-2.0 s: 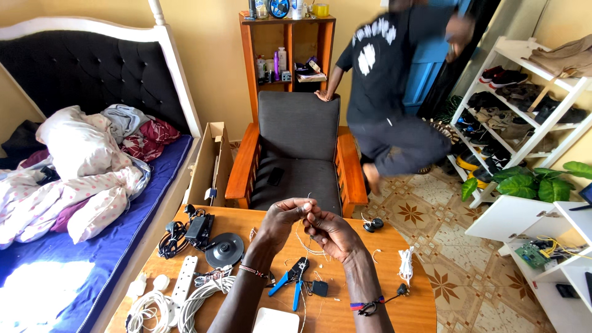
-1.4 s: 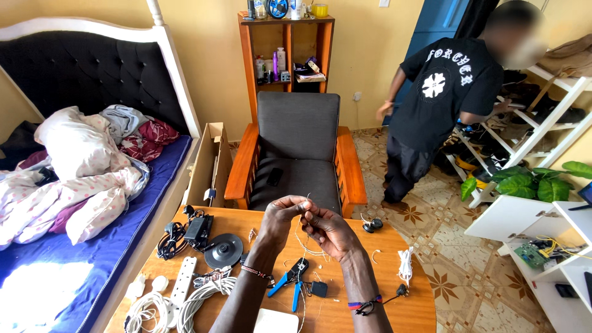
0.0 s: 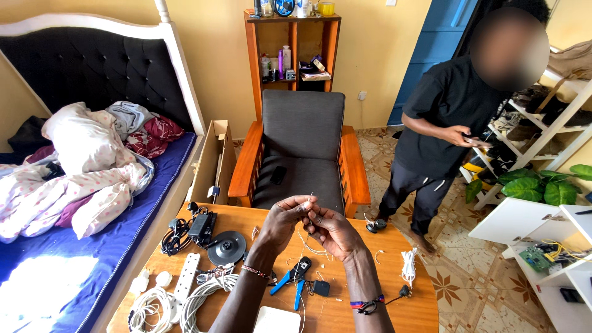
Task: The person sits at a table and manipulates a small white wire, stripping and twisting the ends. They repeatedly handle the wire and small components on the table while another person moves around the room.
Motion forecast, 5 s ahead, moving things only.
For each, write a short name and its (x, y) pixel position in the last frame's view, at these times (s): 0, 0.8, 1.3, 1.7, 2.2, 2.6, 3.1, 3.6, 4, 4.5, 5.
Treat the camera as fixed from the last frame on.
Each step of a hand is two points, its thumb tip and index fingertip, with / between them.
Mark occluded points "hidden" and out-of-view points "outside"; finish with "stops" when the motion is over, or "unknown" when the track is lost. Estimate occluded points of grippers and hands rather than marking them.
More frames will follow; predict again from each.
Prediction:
thin green-and-white wire bundle: (308, 211) (321, 206) (322, 207) (318, 212) (314, 218) (308, 221) (305, 210) (311, 211) (310, 213) (311, 216) (319, 205)
left hand: (308, 203)/(315, 201) (315, 218)/(321, 216) (313, 226)/(311, 223) (309, 222)/(310, 222) (308, 219)/(306, 223) (296, 208)/(299, 209) (295, 203)/(295, 201) (296, 205)/(306, 206) (305, 210)/(307, 208) (311, 212)/(308, 212) (315, 216)/(316, 212)
right hand: (313, 212)/(308, 215) (326, 202)/(322, 205) (326, 204)/(324, 206) (321, 209)/(318, 210) (315, 213)/(313, 218) (307, 217)/(308, 222) (310, 212)/(302, 214) (315, 211)/(307, 212) (312, 214)/(303, 215) (316, 217)/(309, 221) (326, 205)/(317, 204)

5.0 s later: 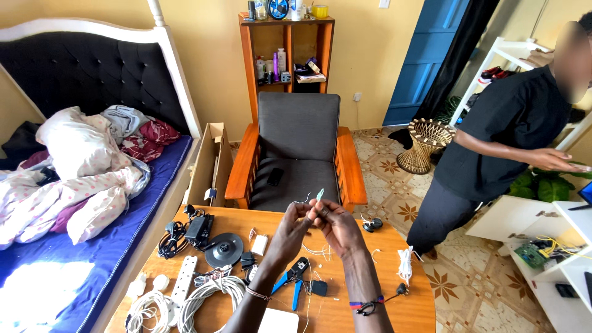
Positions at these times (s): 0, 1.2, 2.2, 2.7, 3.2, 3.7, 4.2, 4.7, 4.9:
thin green-and-white wire bundle: (316, 203) (309, 216) (298, 216) (298, 216) (299, 216) (299, 217) (294, 213) (269, 211) (265, 212)
left hand: (312, 214)/(313, 210) (305, 217)/(303, 212) (297, 209)/(303, 210) (298, 207)/(298, 215) (303, 210)/(300, 216) (302, 206)/(297, 216) (291, 204)/(291, 209) (266, 200)/(268, 205) (265, 200)/(266, 206)
right hand: (323, 203)/(314, 203) (310, 211)/(304, 218) (304, 216)/(300, 225) (302, 215)/(295, 226) (304, 215)/(297, 224) (303, 217)/(296, 227) (295, 209)/(292, 224) (273, 207)/(265, 216) (268, 210)/(262, 219)

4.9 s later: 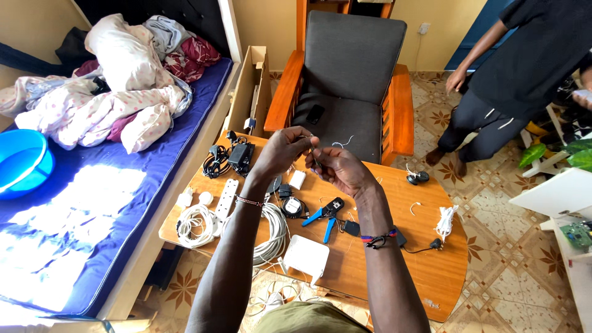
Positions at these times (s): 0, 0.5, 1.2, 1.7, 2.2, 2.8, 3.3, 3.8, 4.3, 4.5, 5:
thin green-and-white wire bundle: (314, 152) (327, 142) (337, 150) (340, 159) (337, 157) (337, 159) (339, 157) (345, 154) (344, 148) (344, 148) (346, 158)
left hand: (317, 139)/(316, 145) (321, 128)/(318, 128) (325, 141)/(324, 141) (339, 146)/(338, 145) (338, 146)/(347, 145) (339, 143)/(344, 147) (330, 139)/(342, 152) (337, 181)/(338, 172) (332, 172)/(327, 172) (331, 178)/(324, 176) (340, 172)/(333, 173)
right hand: (317, 150)/(310, 159) (331, 145)/(324, 152) (338, 152)/(331, 156) (342, 157)/(331, 162) (342, 158)/(332, 165) (339, 155)/(329, 163) (343, 153)/(334, 160) (348, 152)/(341, 154) (345, 150)/(338, 160) (345, 151)/(340, 160) (347, 157)/(341, 164)

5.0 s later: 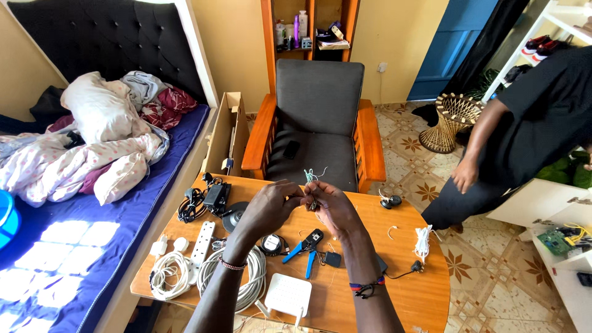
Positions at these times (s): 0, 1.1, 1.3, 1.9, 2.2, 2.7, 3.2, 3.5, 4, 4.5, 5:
thin green-and-white wire bundle: (311, 185) (298, 192) (296, 193) (298, 191) (297, 191) (301, 187) (294, 197) (297, 191) (309, 188) (313, 187) (300, 201)
left hand: (305, 199)/(300, 201) (299, 195)/(292, 190) (295, 191)/(286, 190) (293, 187)/(286, 186) (292, 186)/(285, 186) (288, 181)/(282, 184) (298, 169)/(296, 168) (294, 173)/(296, 176) (309, 209)/(313, 207) (305, 210)/(311, 211) (301, 179)/(302, 178)
right hand: (313, 184)/(309, 191) (304, 189)/(299, 200) (301, 195)/(292, 198) (299, 191)/(298, 194) (297, 192)/(298, 198) (307, 192)/(304, 191) (300, 197)/(293, 197) (305, 196)/(300, 192) (317, 189)/(319, 190) (323, 188)/(324, 189) (305, 200)/(303, 201)

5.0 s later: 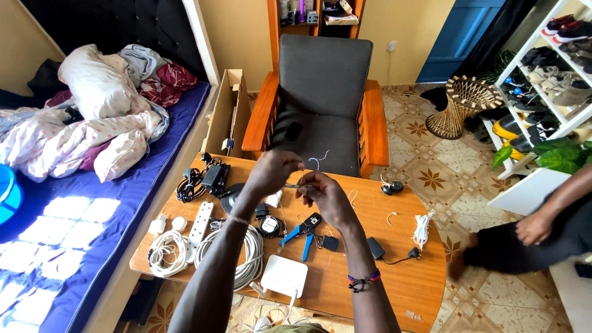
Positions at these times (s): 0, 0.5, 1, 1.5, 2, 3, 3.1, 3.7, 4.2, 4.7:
thin green-and-white wire bundle: (298, 187) (309, 183) (302, 188) (306, 181) (317, 173) (331, 138) (337, 138) (332, 162) (329, 157) (325, 164)
left hand: (299, 164)/(300, 163) (304, 209)/(306, 208) (303, 165)/(305, 162) (302, 164)/(306, 166) (311, 193)/(312, 194) (316, 145)/(314, 143) (313, 155)/(312, 154) (345, 133)/(343, 139) (308, 147)/(307, 150) (320, 170)/(324, 173)
right hand: (302, 186)/(300, 187) (318, 182)/(318, 182) (310, 190)/(303, 191) (313, 185)/(311, 185) (331, 177)/(323, 169) (342, 142)/(340, 141) (346, 143)/(344, 137) (335, 171)/(331, 166) (337, 164)/(329, 161) (329, 169)/(324, 162)

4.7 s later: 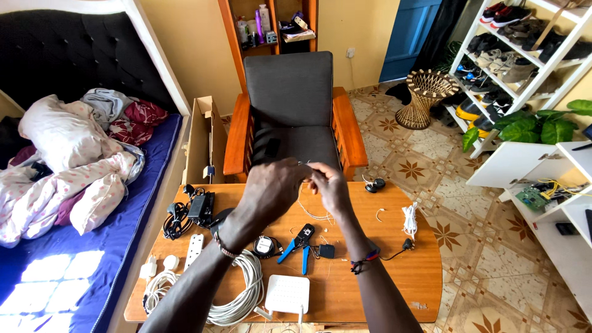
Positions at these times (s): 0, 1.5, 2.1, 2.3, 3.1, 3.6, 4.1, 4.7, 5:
thin green-and-white wire bundle: (306, 168) (302, 184) (318, 184) (324, 186) (328, 181) (333, 179) (333, 172) (305, 184) (285, 198)
left hand: (301, 173)/(306, 176) (291, 167)/(294, 168) (316, 203)/(319, 205) (319, 176)/(320, 177) (329, 219)/(330, 221) (329, 172)/(327, 181) (311, 162)/(315, 169) (289, 173)/(288, 187) (285, 174)/(281, 182)
right hand: (311, 173)/(305, 167) (308, 188)/(305, 185) (318, 183)/(318, 183) (316, 186)/(314, 182) (328, 178)/(332, 180) (322, 181)/(333, 175) (332, 174)/(344, 161) (308, 186)/(301, 185) (286, 200)/(288, 197)

